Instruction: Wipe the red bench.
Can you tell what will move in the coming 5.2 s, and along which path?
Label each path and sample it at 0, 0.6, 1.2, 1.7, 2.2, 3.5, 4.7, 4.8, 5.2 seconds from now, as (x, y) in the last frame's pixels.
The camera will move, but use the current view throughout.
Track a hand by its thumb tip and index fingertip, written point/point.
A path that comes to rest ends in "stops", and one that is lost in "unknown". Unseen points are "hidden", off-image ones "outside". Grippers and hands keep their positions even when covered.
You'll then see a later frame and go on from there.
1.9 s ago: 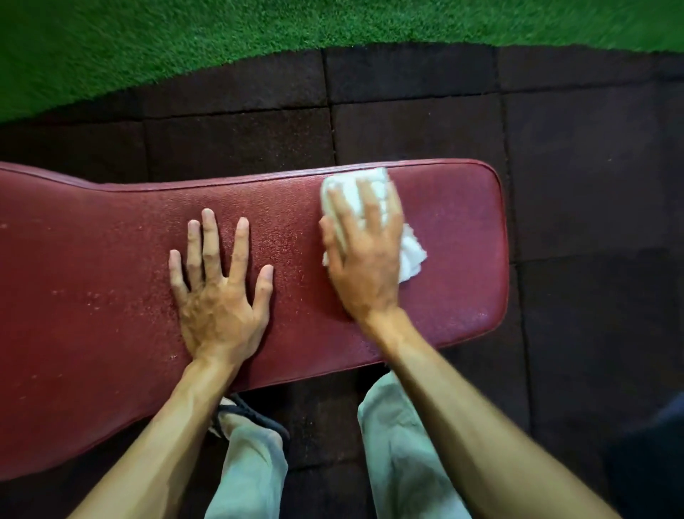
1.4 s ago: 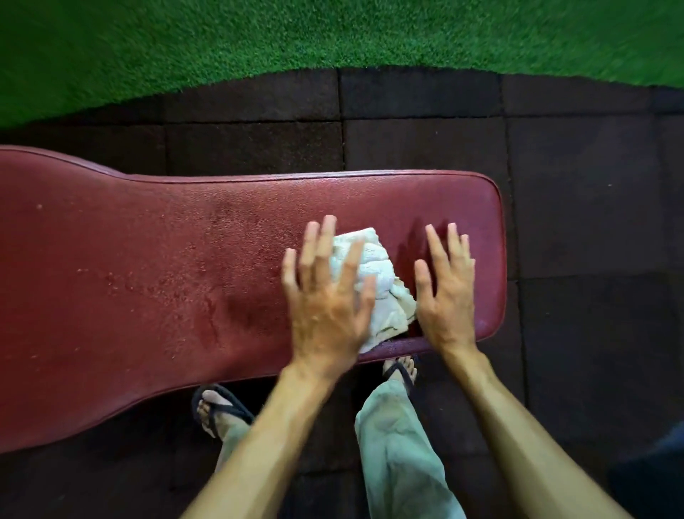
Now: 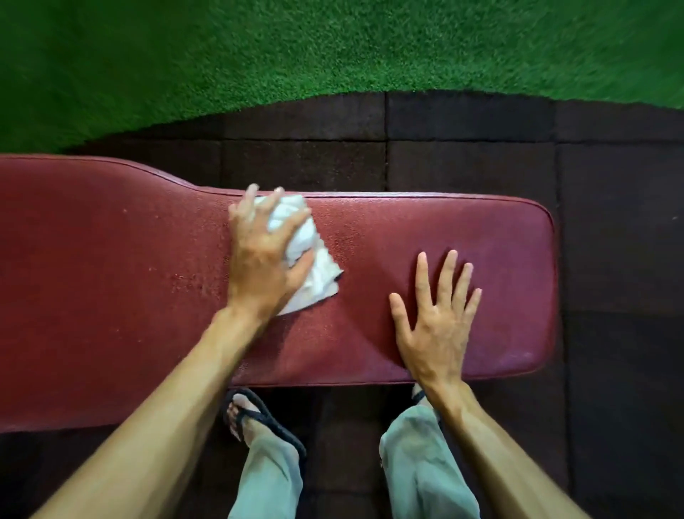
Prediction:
folded white rag: (294, 253) (211, 288) (139, 326) (172, 342) (89, 247) outside outside outside (26, 271)
left hand: (311, 248)/(307, 218) (224, 281)/(218, 244) (153, 325)/(158, 288) (194, 347)/(198, 315) (112, 240)/(107, 213) outside outside outside (40, 273)/(50, 244)
right hand: (397, 295)/(427, 258) (329, 293)/(350, 253) (295, 292)/(317, 254) (266, 277)/(291, 243) (171, 266)/(201, 231) (103, 256)/(129, 216) (102, 258)/(128, 217) (102, 258)/(128, 216) (107, 273)/(127, 230)

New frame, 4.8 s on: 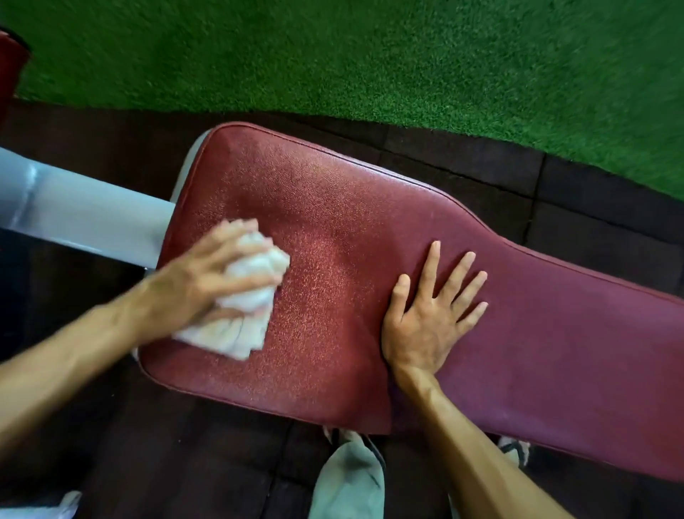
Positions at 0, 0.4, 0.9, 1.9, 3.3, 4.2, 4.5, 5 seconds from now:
folded white rag: (237, 296) (354, 277) (382, 247) (462, 384) (674, 417) outside outside outside
left hand: (259, 291)/(277, 267) (376, 285)/(378, 257) (408, 250)/(406, 219) (481, 401)/(483, 371) outside/(681, 379) (594, 337)/(597, 297) stops
right hand: (406, 279)/(440, 248) (410, 296)/(437, 261) (448, 367)/(463, 325) (594, 397)/(605, 355) outside (678, 315)/outside outside (654, 386)/outside

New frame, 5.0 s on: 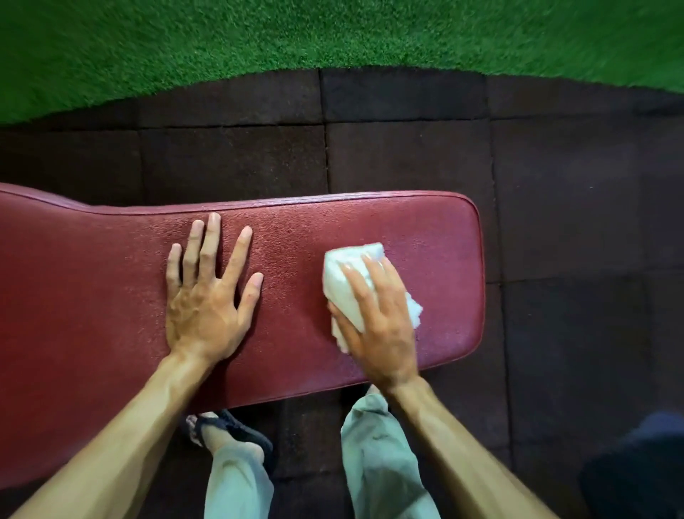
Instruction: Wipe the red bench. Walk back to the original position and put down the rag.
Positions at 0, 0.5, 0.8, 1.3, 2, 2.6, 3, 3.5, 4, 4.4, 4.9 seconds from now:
folded white rag: (363, 296) (385, 244) (401, 315) (378, 310) (403, 450) outside outside outside outside outside outside
left hand: (254, 276)/(239, 231) (254, 276)/(240, 230) (255, 276)/(240, 231) (254, 277)/(240, 232) (324, 455)/(326, 418) outside outside outside outside outside outside
right hand: (336, 298)/(352, 262) (350, 233)/(378, 205) (376, 319)/(398, 284) (349, 311)/(377, 274) (393, 433)/(413, 396) outside outside outside outside outside outside

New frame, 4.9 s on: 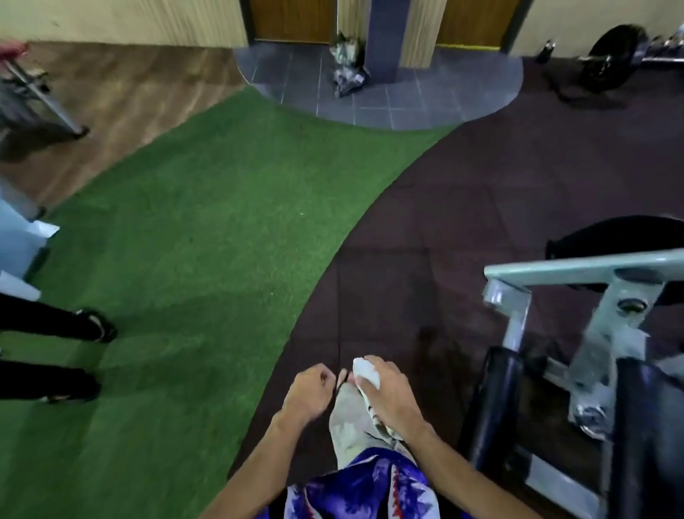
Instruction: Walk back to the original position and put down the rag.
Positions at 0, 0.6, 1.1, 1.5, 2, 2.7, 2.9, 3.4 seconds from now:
folded white rag: (370, 388) (376, 184) (372, 97) (385, 53) (391, 10) outside outside outside
left hand: (330, 380)/(333, 387) (353, 173)/(352, 183) (360, 90)/(359, 98) (371, 43)/(370, 50) (377, 6)/(375, 13) outside outside outside
right hand: (360, 380)/(363, 362) (370, 175)/(371, 173) (367, 90)/(370, 92) (382, 48)/(383, 49) (389, 6)/(390, 8) outside outside outside

